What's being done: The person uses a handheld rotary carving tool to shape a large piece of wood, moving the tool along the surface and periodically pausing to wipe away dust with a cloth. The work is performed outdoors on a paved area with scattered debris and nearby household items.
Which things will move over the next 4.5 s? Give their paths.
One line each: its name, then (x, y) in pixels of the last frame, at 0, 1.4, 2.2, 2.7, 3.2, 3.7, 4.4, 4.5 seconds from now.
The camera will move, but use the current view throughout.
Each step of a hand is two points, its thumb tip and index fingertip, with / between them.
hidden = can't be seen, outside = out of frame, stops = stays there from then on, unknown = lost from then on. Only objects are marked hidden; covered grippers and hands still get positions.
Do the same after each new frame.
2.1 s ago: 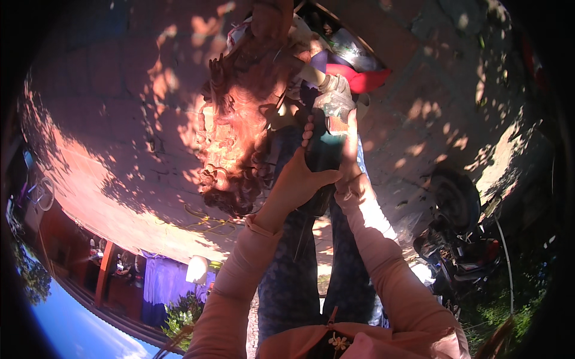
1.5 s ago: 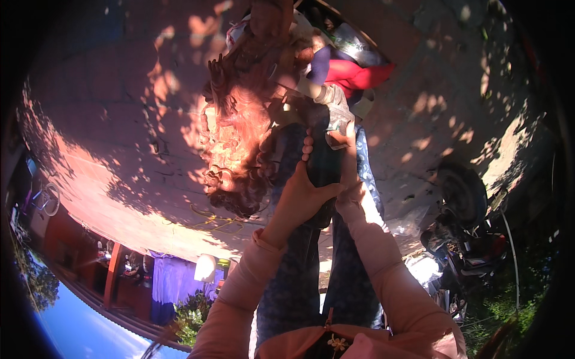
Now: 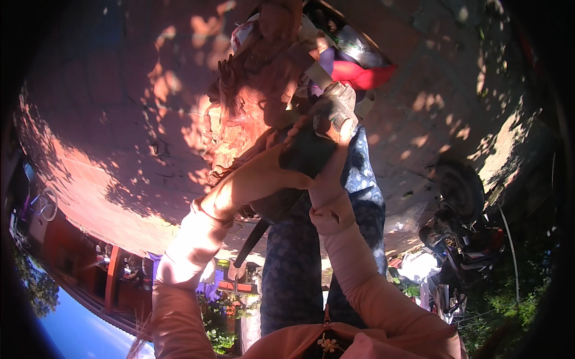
teal and silver angle grinder with sanding attachment: (315, 144) (325, 147) (337, 139) (333, 137) (336, 136) (350, 127) (356, 136) (362, 130)
left hand: (312, 179)/(304, 140) (320, 191)/(317, 163) (345, 179)/(339, 154) (337, 179)/(333, 156) (340, 180)/(337, 152) (359, 168)/(354, 139) (372, 169)/(362, 141) (377, 166)/(367, 138)
right hand: (350, 120)/(308, 117) (356, 122)/(311, 125) (361, 102)/(325, 113) (360, 101)/(320, 112) (359, 103)/(324, 111) (370, 86)/(332, 100) (370, 93)/(339, 105) (373, 88)/(342, 100)

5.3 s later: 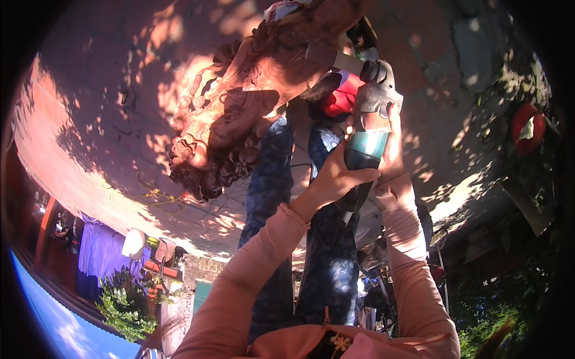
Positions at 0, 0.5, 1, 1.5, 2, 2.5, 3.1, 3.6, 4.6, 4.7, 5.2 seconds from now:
teal and silver angle grinder with sanding attachment: (369, 140) (368, 141) (365, 144) (365, 141) (361, 141) (369, 142) (348, 156) (345, 160) (340, 156) (333, 161) (330, 161)
left hand: (376, 174)/(369, 144) (376, 176)/(366, 142) (378, 176)/(367, 141) (376, 173)/(366, 139) (370, 179)/(361, 142) (373, 178)/(363, 141) (349, 191)/(345, 157) (342, 194)/(339, 158) (332, 195)/(339, 164) (327, 198)/(336, 166) (322, 200)/(336, 169)
right hand: (390, 103)/(358, 104) (390, 105)/(357, 105) (388, 104)/(356, 106) (389, 101)/(355, 103) (385, 102)/(350, 104) (391, 107)/(358, 107) (379, 121)/(341, 122) (375, 125)/(339, 125) (366, 124)/(336, 119) (359, 128)/(331, 124) (360, 126)/(335, 121)

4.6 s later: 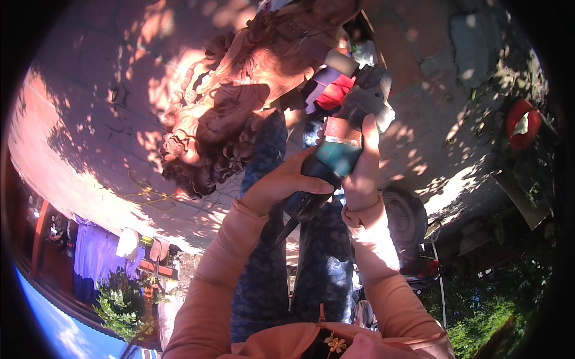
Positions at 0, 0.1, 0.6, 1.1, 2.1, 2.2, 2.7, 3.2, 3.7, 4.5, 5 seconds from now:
teal and silver angle grinder with sanding attachment: (339, 150) (332, 156) (329, 155) (346, 148) (345, 139) (339, 148) (341, 149) (351, 138) (354, 137) (365, 136) (357, 146)
left hand: (331, 191)/(337, 158) (326, 194)/(334, 161) (322, 195)/(334, 163) (338, 191)/(339, 158) (344, 176)/(337, 142) (341, 183)/(333, 148) (344, 184)/(334, 152) (356, 176)/(342, 148) (359, 171)/(343, 147) (370, 175)/(354, 146) (363, 179)/(357, 147)
right hand: (365, 118)/(335, 113) (359, 121)/(330, 117) (360, 119)/(334, 114) (382, 115)/(340, 112) (376, 112)/(336, 107) (371, 116)/(331, 114) (370, 117)/(329, 116) (377, 111)/(339, 110) (380, 106)/(344, 106) (387, 105)/(356, 104) (384, 110)/(352, 108)

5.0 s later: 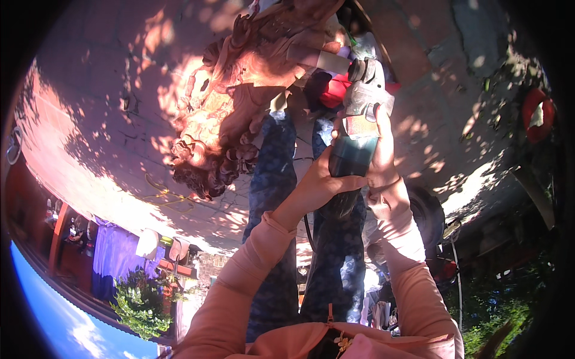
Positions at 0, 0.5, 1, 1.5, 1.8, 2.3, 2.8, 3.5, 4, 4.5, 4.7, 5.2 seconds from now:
teal and silver angle grinder with sanding attachment: (357, 144) (359, 150) (356, 157) (354, 156) (344, 147) (333, 160) (306, 172) (295, 172) (288, 157) (315, 163) (330, 156) (357, 149)
left hand: (363, 178)/(357, 145) (366, 186)/(356, 154) (359, 198)/(355, 163) (353, 198)/(351, 164) (342, 192)/(343, 158) (326, 203)/(335, 169) (293, 215)/(308, 177) (276, 211)/(292, 175) (269, 199)/(289, 174) (298, 205)/(314, 173) (318, 200)/(329, 166) (355, 190)/(354, 155)
right hand: (383, 103)/(350, 103) (383, 108)/(350, 113) (379, 113)/(345, 121) (377, 116)/(340, 126) (373, 108)/(333, 109) (372, 122)/(320, 125) (353, 141)/(309, 129) (346, 148)/(297, 133) (344, 130)/(290, 122) (363, 135)/(318, 123) (378, 128)/(325, 122) (383, 111)/(344, 116)

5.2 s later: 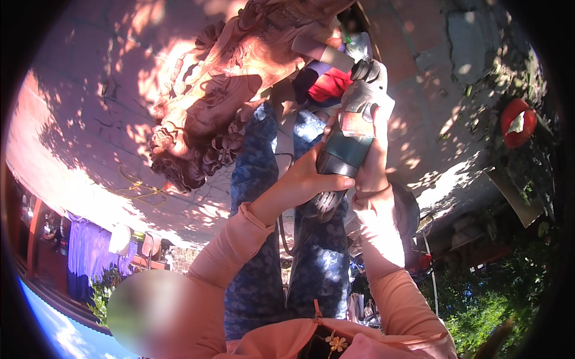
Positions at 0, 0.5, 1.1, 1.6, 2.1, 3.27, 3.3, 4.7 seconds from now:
teal and silver angle grinder with sanding attachment: (352, 144) (356, 144) (355, 146) (365, 135) (360, 142) (342, 138) (340, 142) (350, 143)
left hand: (350, 183)/(346, 150) (365, 183)/(359, 148) (356, 191)/(353, 156) (366, 177)/(361, 144) (374, 176)/(359, 148) (358, 169)/(325, 150) (356, 172)/(323, 153) (361, 174)/(350, 152)
right hand: (380, 109)/(341, 111) (381, 105)/(349, 109) (384, 109)/(348, 114) (389, 101)/(356, 103) (385, 103)/(350, 109) (371, 107)/(328, 110) (368, 109)/(326, 114) (377, 105)/(341, 107)

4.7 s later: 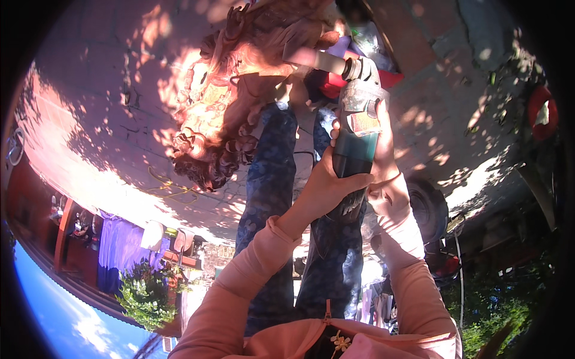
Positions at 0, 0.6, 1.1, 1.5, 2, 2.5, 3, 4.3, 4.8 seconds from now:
teal and silver angle grinder with sanding attachment: (358, 140) (381, 124) (396, 153) (310, 167) (240, 145) (235, 152) (241, 135) (388, 139) (388, 125)
left hand: (369, 173)/(359, 149) (392, 167)/(382, 134) (394, 204)/(378, 157) (290, 219)/(280, 155) (210, 187)/(226, 129) (204, 182)/(223, 137) (212, 174)/(231, 121) (394, 185)/(369, 145) (405, 166)/(378, 130)
right hand: (384, 98)/(346, 102) (400, 80)/(364, 88) (425, 109)/(376, 112) (370, 148)/(313, 121) (283, 133)/(248, 109) (279, 148)/(252, 119) (290, 128)/(259, 107) (422, 96)/(369, 96) (407, 77)/(364, 85)

